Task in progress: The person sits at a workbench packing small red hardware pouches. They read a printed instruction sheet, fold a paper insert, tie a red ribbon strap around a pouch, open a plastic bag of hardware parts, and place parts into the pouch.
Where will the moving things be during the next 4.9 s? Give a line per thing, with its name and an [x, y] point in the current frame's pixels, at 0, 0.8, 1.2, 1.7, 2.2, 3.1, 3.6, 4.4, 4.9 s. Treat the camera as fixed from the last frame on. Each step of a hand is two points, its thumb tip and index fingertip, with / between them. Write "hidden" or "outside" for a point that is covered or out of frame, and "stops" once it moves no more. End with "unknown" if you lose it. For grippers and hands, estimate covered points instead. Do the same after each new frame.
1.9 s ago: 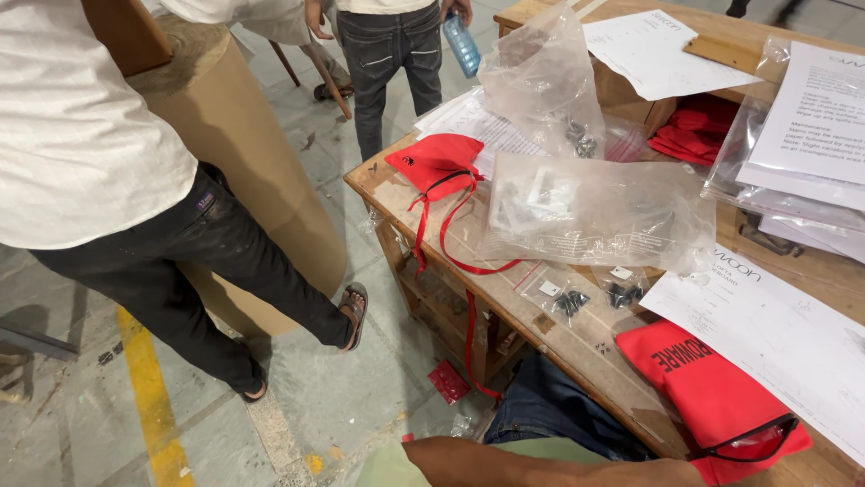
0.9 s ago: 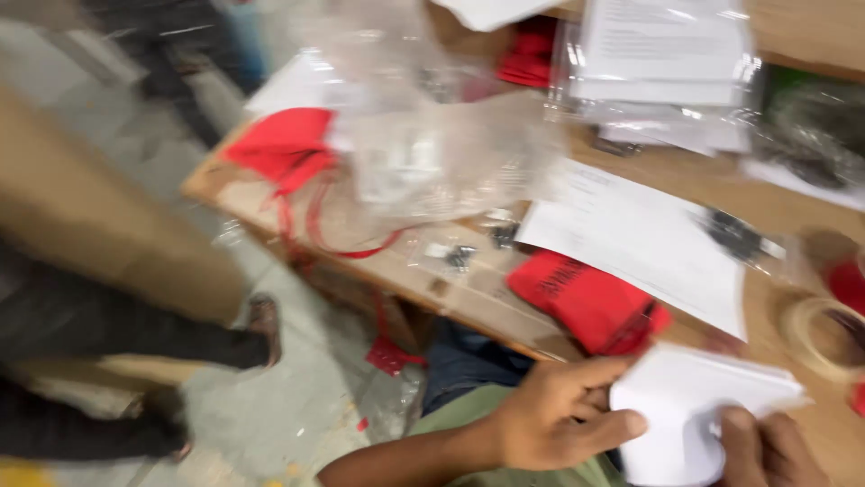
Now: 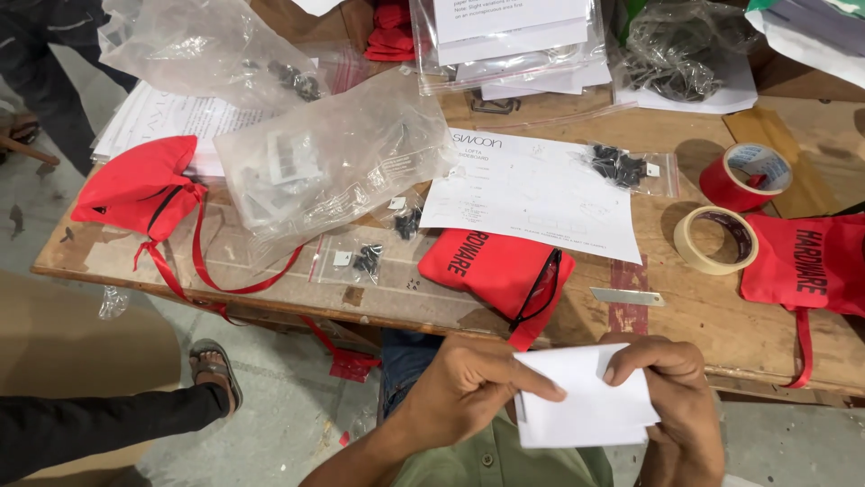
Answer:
folded white paper insert: [584, 395] [575, 362] [568, 355] [575, 356] [575, 371] [582, 348] [548, 369] [614, 327] [643, 311]
red zippered hardware pouch: [496, 276] [496, 276] [496, 276] [496, 276] [496, 276] [496, 276] [496, 276] [496, 276] [515, 272]
left hand: [506, 385]/[553, 390] [552, 383]/[567, 334] [553, 367]/[560, 336] [561, 372]/[559, 353] [557, 397]/[544, 373] [525, 382]/[504, 382] [505, 390]/[512, 376] [540, 345]/[533, 304] [531, 277]/[525, 275]
right hand: [636, 373]/[629, 374] [607, 378]/[597, 346] [578, 325]/[587, 299] [581, 351]/[580, 336] [615, 340]/[614, 338] [623, 330]/[616, 319] [560, 344]/[564, 336] [606, 354]/[606, 337] [649, 334]/[659, 301]

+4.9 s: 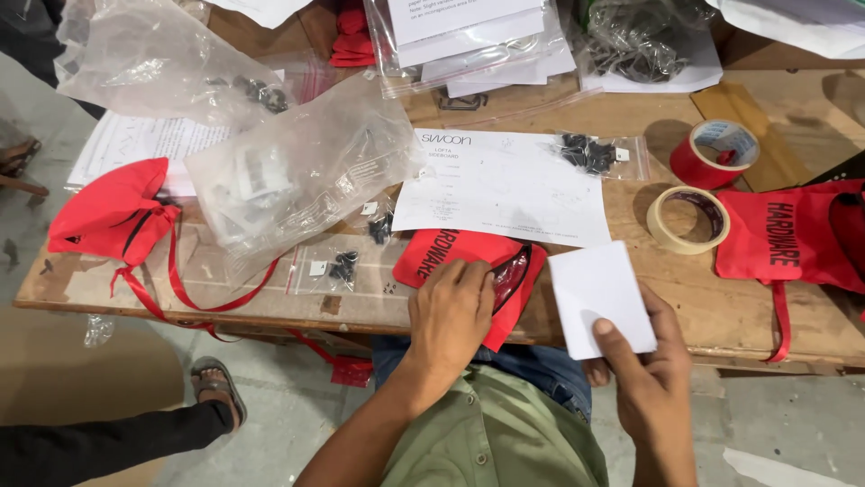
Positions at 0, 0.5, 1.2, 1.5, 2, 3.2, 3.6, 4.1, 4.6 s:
folded white paper insert: [600, 299] [509, 298] [512, 308] [502, 305] [502, 281] hidden hidden hidden hidden
red zippered hardware pouch: [473, 273] [453, 266] [455, 269] [453, 268] [463, 279] [454, 284] stops
left hand: [490, 276]/[484, 276] [476, 271]/[468, 265] [492, 298]/[490, 289] [482, 289]/[478, 286] [481, 296]/[490, 260] [471, 355]/[470, 332] [460, 356]/[462, 327] [461, 355]/[464, 334] [461, 360]/[465, 340]
right hand: [606, 321]/[615, 288] [516, 320]/[525, 272] [515, 283]/[500, 282] [504, 310]/[498, 281] [500, 299]/[507, 288] [474, 375]/[476, 335] [471, 359]/[472, 329] [474, 356]/[471, 332] [478, 359]/[467, 333]

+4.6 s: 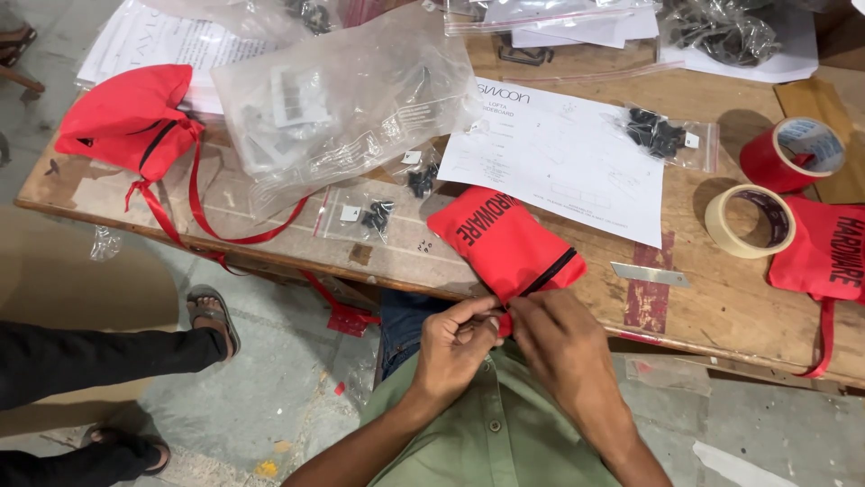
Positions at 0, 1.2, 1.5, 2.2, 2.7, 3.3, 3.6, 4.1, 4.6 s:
red zippered hardware pouch: [506, 246] [542, 243] stops
long red ribbon: [322, 291] [322, 291] [322, 291] [322, 291] [322, 291] [337, 280] [410, 302] [441, 285] [436, 275]
red ribbon pouch strap: [214, 234] [225, 246] [250, 249] [240, 246] stops
left hand: [494, 324]/[499, 304] [289, 261]/[281, 257] [339, 286]/[328, 277] [327, 295]/[333, 296] [376, 291]/[375, 290] [359, 301]/[371, 305] [452, 319]/[482, 330] [485, 281]/[513, 282] [496, 268]/[525, 264]
right hand: [522, 328]/[517, 299] [610, 287]/[624, 279] [491, 329]/[500, 303] [479, 341]/[480, 319] [472, 328]/[472, 287] [463, 351]/[458, 323] [484, 356]/[474, 306] [526, 351]/[549, 300] [528, 342]/[533, 323]

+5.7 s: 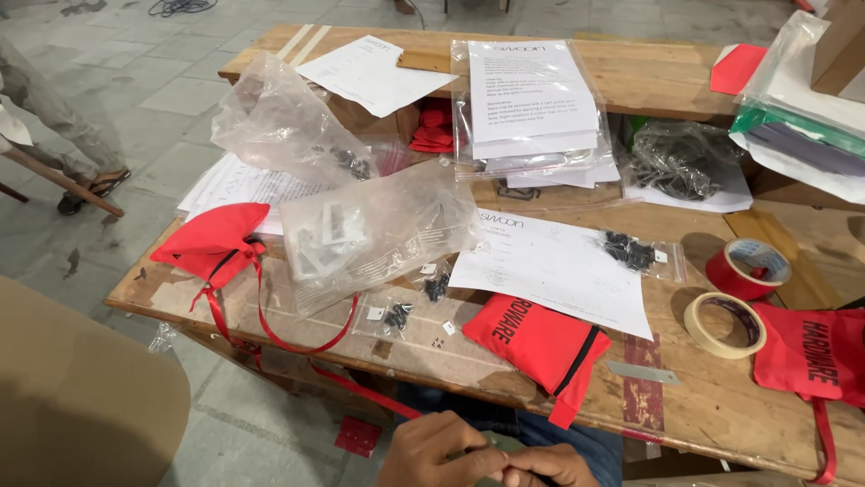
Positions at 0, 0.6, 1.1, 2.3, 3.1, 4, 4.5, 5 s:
long red ribbon: [372, 394] [427, 400] [399, 400] [418, 384] [463, 395] [462, 382] [460, 366] [439, 359]
left hand: [504, 475]/[496, 465] [489, 444]/[481, 463] [478, 485]/[500, 459] [507, 459]/[481, 471] [553, 427]/[541, 393] [549, 419]/[551, 408] [532, 420]/[534, 408] [513, 419]/[518, 410]
right hand: [511, 478]/[501, 465] [500, 466]/[499, 452] [503, 473]/[495, 481] [505, 479]/[505, 469] [624, 458]/[615, 457] [596, 414]/[591, 404] [576, 405]/[569, 390] [547, 405]/[544, 390]

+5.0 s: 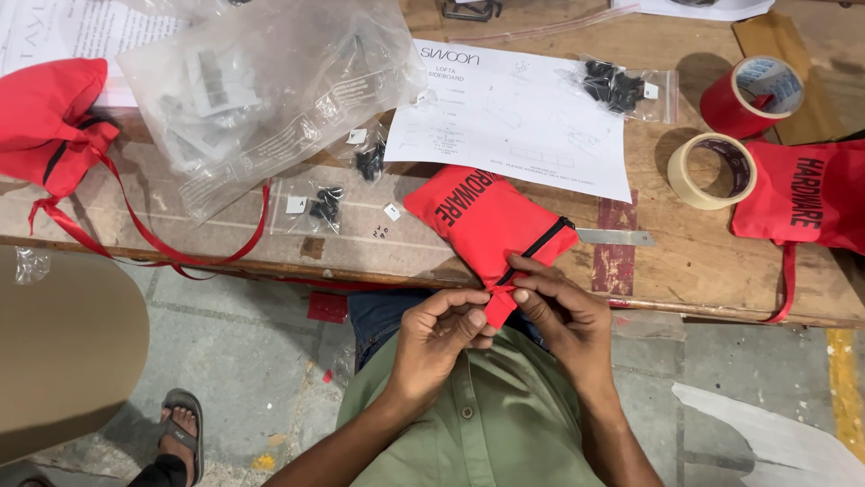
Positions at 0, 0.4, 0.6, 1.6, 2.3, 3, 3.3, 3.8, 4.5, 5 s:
long red ribbon: [372, 287] [373, 290] [373, 294] [372, 294] [371, 296] [372, 301] [372, 300] [376, 305] stops

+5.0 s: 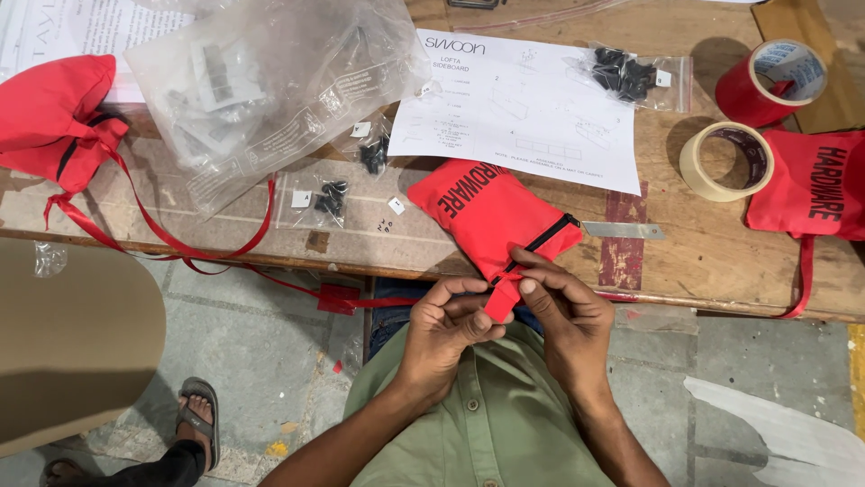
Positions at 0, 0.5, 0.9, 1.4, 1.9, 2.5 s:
left hand: [487, 315]/[485, 287] [486, 310]/[487, 294] [487, 304]/[485, 299] [482, 305]/[485, 300] [485, 307]/[483, 305] [486, 311]/[475, 300]
right hand: [527, 287]/[523, 272] [526, 288]/[522, 273] [525, 289]/[520, 274] [535, 344]/[542, 330] [514, 333]/[518, 314] [504, 335]/[539, 271]

